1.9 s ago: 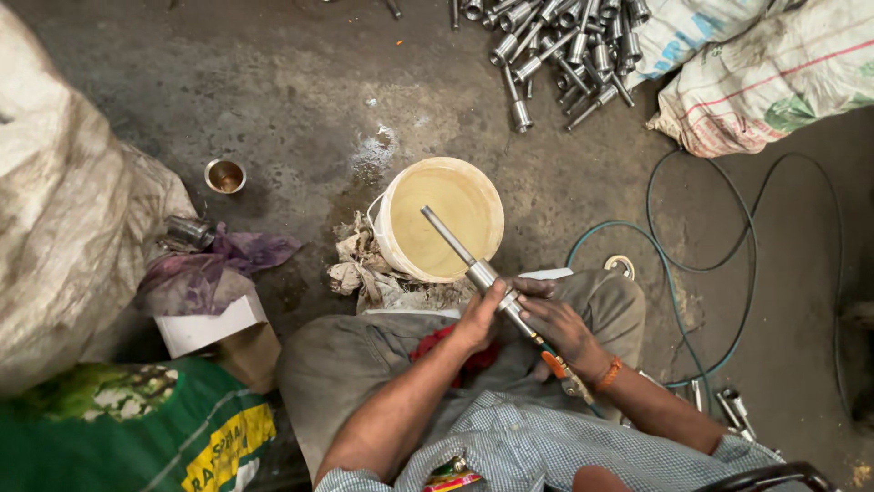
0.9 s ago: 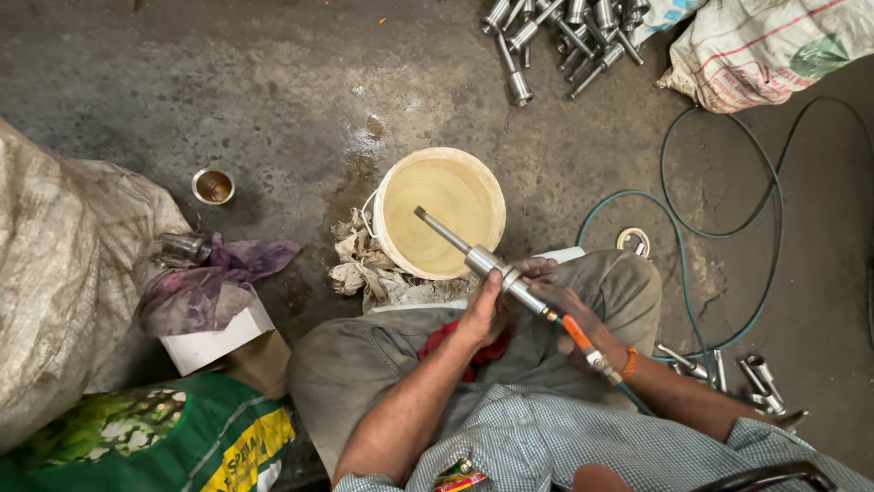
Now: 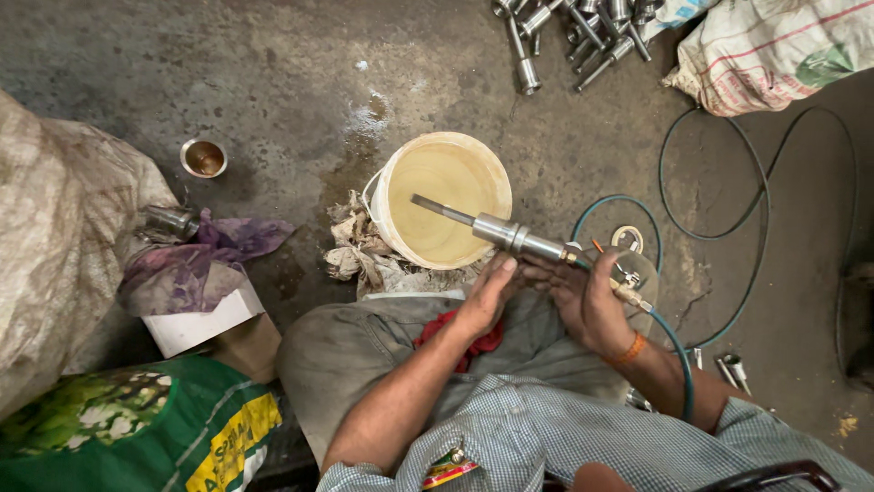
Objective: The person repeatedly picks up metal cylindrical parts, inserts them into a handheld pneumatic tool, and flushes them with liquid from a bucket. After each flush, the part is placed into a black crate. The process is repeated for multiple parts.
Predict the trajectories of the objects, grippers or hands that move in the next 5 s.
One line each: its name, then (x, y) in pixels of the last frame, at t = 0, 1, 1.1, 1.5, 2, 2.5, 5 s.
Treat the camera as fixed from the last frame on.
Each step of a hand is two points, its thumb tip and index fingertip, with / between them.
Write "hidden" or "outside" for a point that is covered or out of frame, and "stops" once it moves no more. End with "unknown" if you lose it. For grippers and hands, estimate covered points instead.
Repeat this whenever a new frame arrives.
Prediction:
pneumatic tool with orange valve and hose: (545, 249) (517, 224) (515, 223) (508, 221) (516, 222) (520, 217) (515, 352)
steel cylindrical part with shaft: (466, 220) (445, 215) (444, 215) (444, 214) (445, 219) (445, 215) (458, 289)
left hand: (509, 262)/(527, 239) (504, 258)/(525, 237) (504, 258)/(526, 235) (504, 258)/(526, 232) (509, 261)/(523, 232) (506, 259)/(507, 222) (466, 309)/(501, 310)
right hand: (614, 250)/(533, 252) (580, 212)/(525, 226) (578, 210)/(526, 225) (568, 208)/(526, 223) (587, 203)/(520, 229) (595, 197)/(526, 225) outside

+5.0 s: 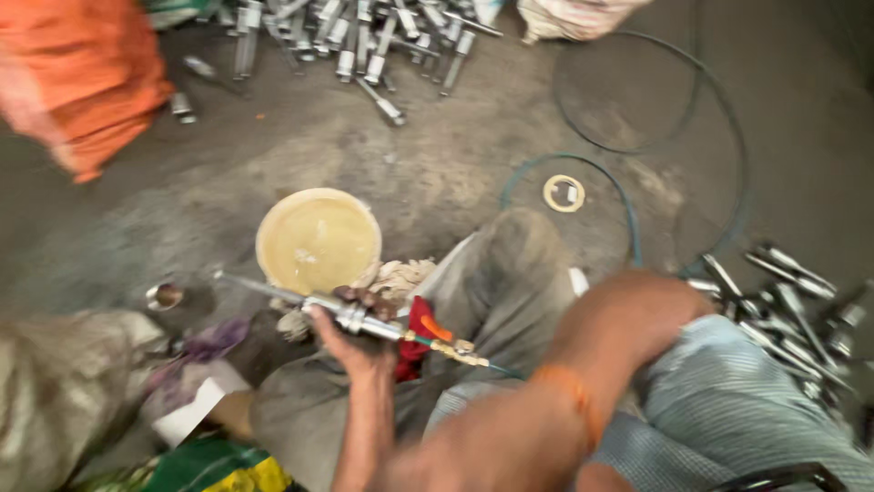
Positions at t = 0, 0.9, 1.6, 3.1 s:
pneumatic tool with orange valve and hose: (381, 328) (413, 335) (399, 270) (385, 262)
steel cylindrical part with shaft: (291, 297) (305, 289) (331, 217) (404, 87)
left hand: (308, 309)/(349, 298) (360, 332)/(388, 302) (376, 255)/(316, 204) (415, 66)/(406, 62)
right hand: outside/(389, 476) (436, 335)/(408, 357) (390, 292)/(377, 264) (383, 275)/(378, 253)

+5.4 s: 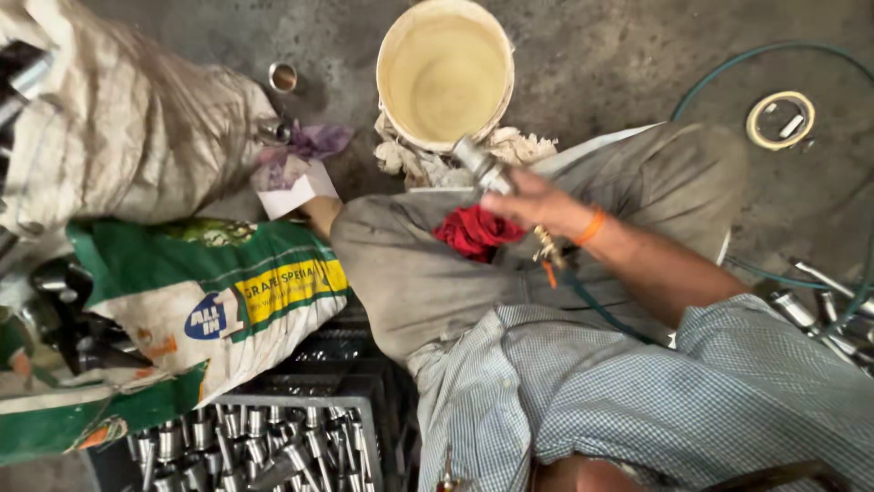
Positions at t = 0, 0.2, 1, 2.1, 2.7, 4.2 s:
pneumatic tool with orange valve and hose: (501, 187) (478, 246) (478, 274) (477, 269) (530, 210) (542, 195)
steel cylindrical part with shaft: hidden (214, 463) (393, 287) (387, 271) hidden (489, 122)
right hand: (487, 199)/(484, 184) (465, 270)/(464, 241) (481, 305)/(458, 280) (477, 298)/(451, 267) (503, 221)/(487, 194) (565, 229)/(578, 194)

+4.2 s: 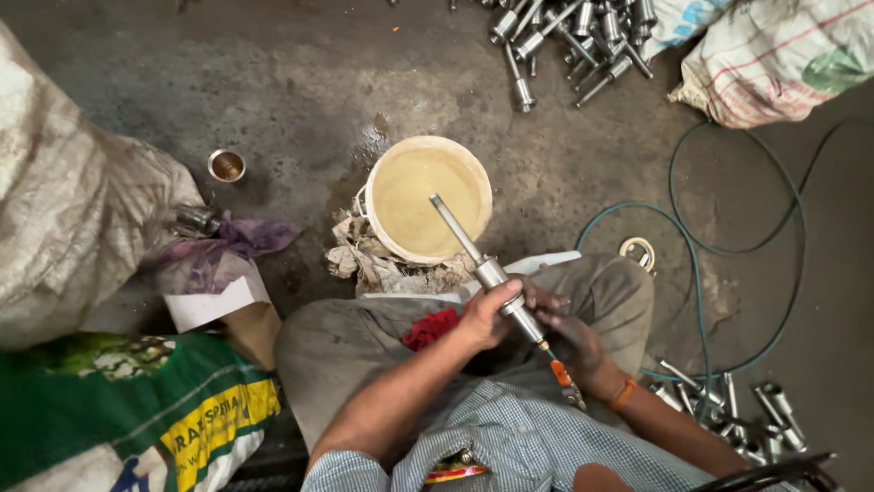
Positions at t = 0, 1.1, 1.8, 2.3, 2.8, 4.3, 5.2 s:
pneumatic tool with orange valve and hose: (524, 320) (509, 291) (521, 245) (495, 228) (470, 217) (548, 331) (479, 276)
steel cylindrical part with shaft: (472, 250) (446, 232) (445, 216) (425, 206) (410, 208) (506, 241) (443, 213)
left hand: (517, 285)/(530, 304) (481, 252)/(532, 252) (485, 238)/(523, 238) (459, 224)/(501, 222) (432, 216)/(490, 211) (557, 328)/(566, 302) (480, 243)/(446, 201)
right hand: (541, 351)/(552, 319) (532, 350)/(516, 283) (588, 246)/(518, 248) (554, 225)/(506, 223) (513, 203)/(484, 209) (557, 339)/(511, 359) (468, 290)/(465, 252)

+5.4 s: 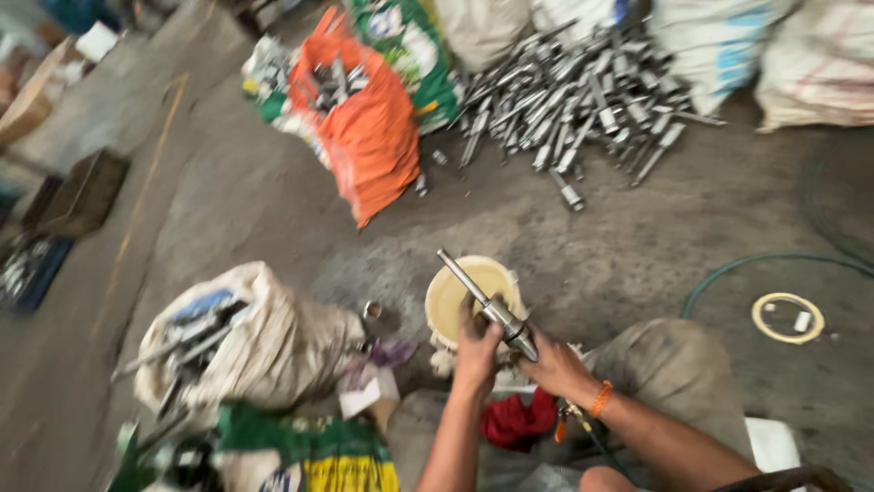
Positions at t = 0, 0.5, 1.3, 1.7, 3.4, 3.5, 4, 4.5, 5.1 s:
pneumatic tool with orange valve and hose: (524, 346) (529, 353) (543, 327) (523, 346) hidden hidden hidden (573, 329) (551, 335)
steel cylindrical part with shaft: (481, 295) (483, 291) (511, 222) (565, 240) hidden hidden hidden hidden hidden
left hand: (495, 322)/(471, 291) (462, 269)/(460, 257) (503, 164)/(491, 186) (574, 221)/(571, 222) outside outside outside outside outside
right hand: (516, 360)/(525, 328) (511, 362)/(514, 332) (530, 340)/(538, 313) (516, 358)/(520, 331) (606, 343)/(625, 343) (606, 342)/(624, 341) (579, 321)/(593, 322) (552, 338)/(566, 327) (532, 344)/(537, 334)

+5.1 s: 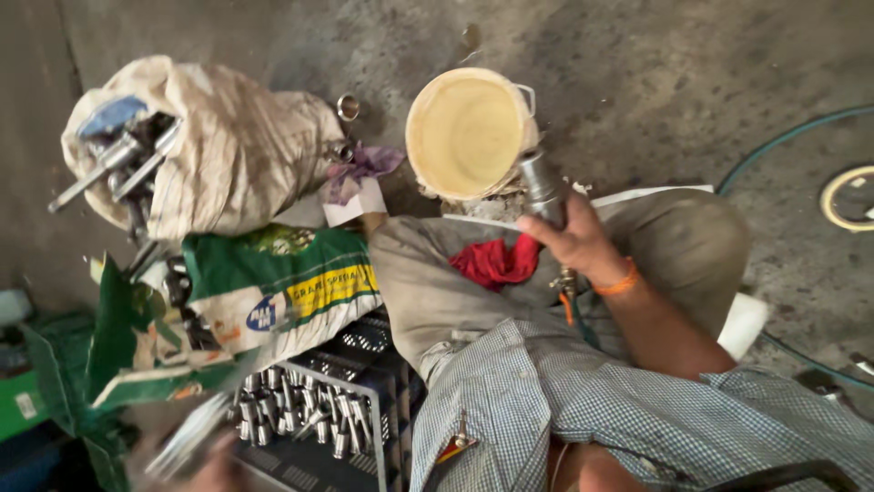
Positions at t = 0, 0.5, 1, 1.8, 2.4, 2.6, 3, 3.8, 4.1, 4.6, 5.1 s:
pneumatic tool with orange valve and hose: (549, 210) (538, 208) (502, 252) (500, 274) (536, 227) (556, 225) (588, 251) (525, 261) (517, 247) (508, 243) (506, 240)
steel cylindrical part with shaft: (212, 414) (379, 195) (433, 200) (439, 221) (521, 142) (580, 127) (589, 159) (495, 180) (483, 173) (474, 174) (468, 173)
left hand: (226, 404)/(179, 401) (392, 212)/(394, 183) (477, 216)/(473, 210) (363, 243)/(369, 195) (517, 327)/(500, 289) (553, 328)/(547, 307) (551, 263)/(556, 244) (509, 242)/(545, 246) (495, 223)/(540, 224) (482, 214)/(534, 221) (461, 207)/(530, 213)
right hand: (523, 221)/(534, 203) (512, 219)/(522, 200) (488, 268)/(493, 228) (483, 300)/(477, 261) (510, 243)/(518, 231) (536, 223)/(546, 213) (565, 254)/(572, 257) (532, 308)/(534, 259) (528, 302)/(528, 242) (520, 303)/(522, 241) (521, 295)/(522, 235)

